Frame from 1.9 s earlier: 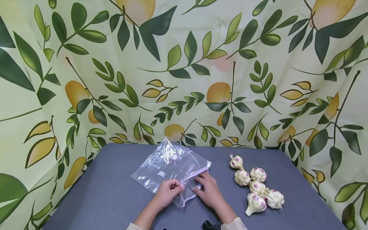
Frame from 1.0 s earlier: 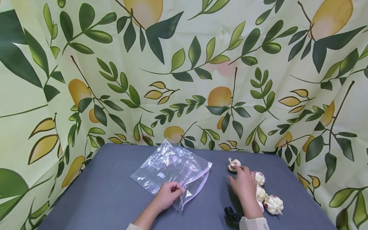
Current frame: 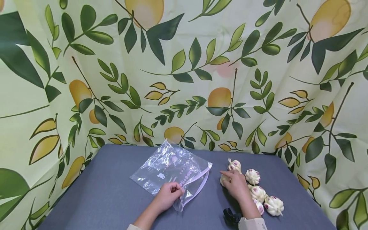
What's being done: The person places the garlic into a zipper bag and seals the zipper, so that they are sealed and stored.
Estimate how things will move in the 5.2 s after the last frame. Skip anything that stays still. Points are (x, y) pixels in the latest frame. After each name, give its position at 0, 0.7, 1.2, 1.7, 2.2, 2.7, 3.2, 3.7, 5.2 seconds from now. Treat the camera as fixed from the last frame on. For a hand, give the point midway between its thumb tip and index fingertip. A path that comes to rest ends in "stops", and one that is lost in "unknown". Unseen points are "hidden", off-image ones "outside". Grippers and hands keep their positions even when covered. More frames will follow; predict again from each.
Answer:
white and purple garlic bulb: (224, 180) (225, 173) (226, 173) (226, 174) (220, 176) (202, 184) (198, 183) (197, 183) (195, 169)
right hand: (225, 179) (230, 172) (227, 170) (226, 172) (222, 174) (206, 186) (204, 187) (201, 186) (251, 170)

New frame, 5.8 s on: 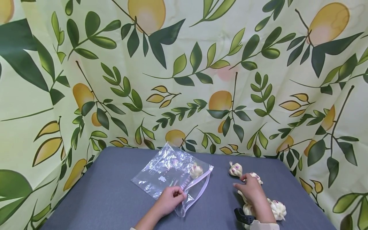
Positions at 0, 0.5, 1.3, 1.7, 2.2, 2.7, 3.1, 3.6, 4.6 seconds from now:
white and purple garlic bulb: (244, 196) (225, 201) (220, 196) (214, 187) (206, 189) (200, 186) (196, 184) (190, 182) (188, 179)
right hand: (240, 184) (216, 195) (220, 200) (211, 188) (208, 189) (205, 192) (201, 190) (197, 189) (238, 185)

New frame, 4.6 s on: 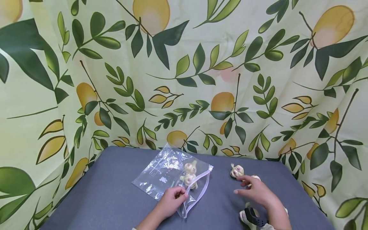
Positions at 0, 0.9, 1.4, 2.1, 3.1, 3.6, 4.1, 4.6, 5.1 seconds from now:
white and purple garlic bulb: (246, 216) (239, 212) (232, 188) (232, 187) (205, 184) (203, 187) (196, 187) (185, 180) (185, 180)
right hand: (240, 187) (239, 205) (235, 186) (231, 188) (209, 189) (211, 191) (203, 191) (194, 195) (220, 184)

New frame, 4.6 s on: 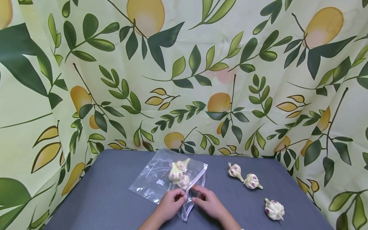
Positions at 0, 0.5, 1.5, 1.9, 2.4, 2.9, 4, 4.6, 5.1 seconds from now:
white and purple garlic bulb: (235, 171) (235, 171) (226, 173) (224, 180) (226, 181) (223, 182) (213, 180) (198, 187) (199, 188)
right hand: (193, 195) (218, 183) (227, 173) (225, 177) (229, 175) (224, 180) (215, 177) (202, 186) (208, 186)

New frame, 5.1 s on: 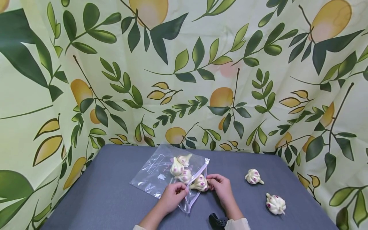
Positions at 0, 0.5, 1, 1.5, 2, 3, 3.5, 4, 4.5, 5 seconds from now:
white and purple garlic bulb: (201, 183) (204, 179) (197, 181) (197, 181) (190, 175) stops
white and purple garlic bulb: (253, 176) (253, 176) (253, 176) (253, 176) (253, 176) (253, 176) (253, 176) (252, 175) (248, 175) (237, 177)
right hand: (210, 181) (214, 179) (204, 182) (204, 184) (199, 186) (204, 184) (236, 174) (250, 173) (246, 176) (233, 180)

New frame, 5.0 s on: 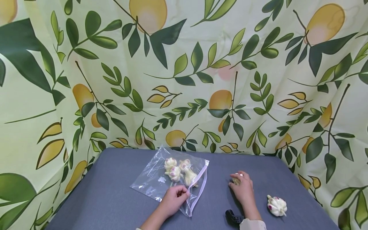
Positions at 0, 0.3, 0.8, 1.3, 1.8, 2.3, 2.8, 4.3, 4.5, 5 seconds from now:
white and purple garlic bulb: (237, 179) (233, 180) (220, 181) (220, 180) (218, 181) (219, 180) (220, 183) (214, 180) (214, 178) (204, 182)
right hand: (234, 181) (229, 183) (217, 184) (219, 180) (218, 182) (218, 178) (223, 176) (213, 177) (215, 177) (206, 183)

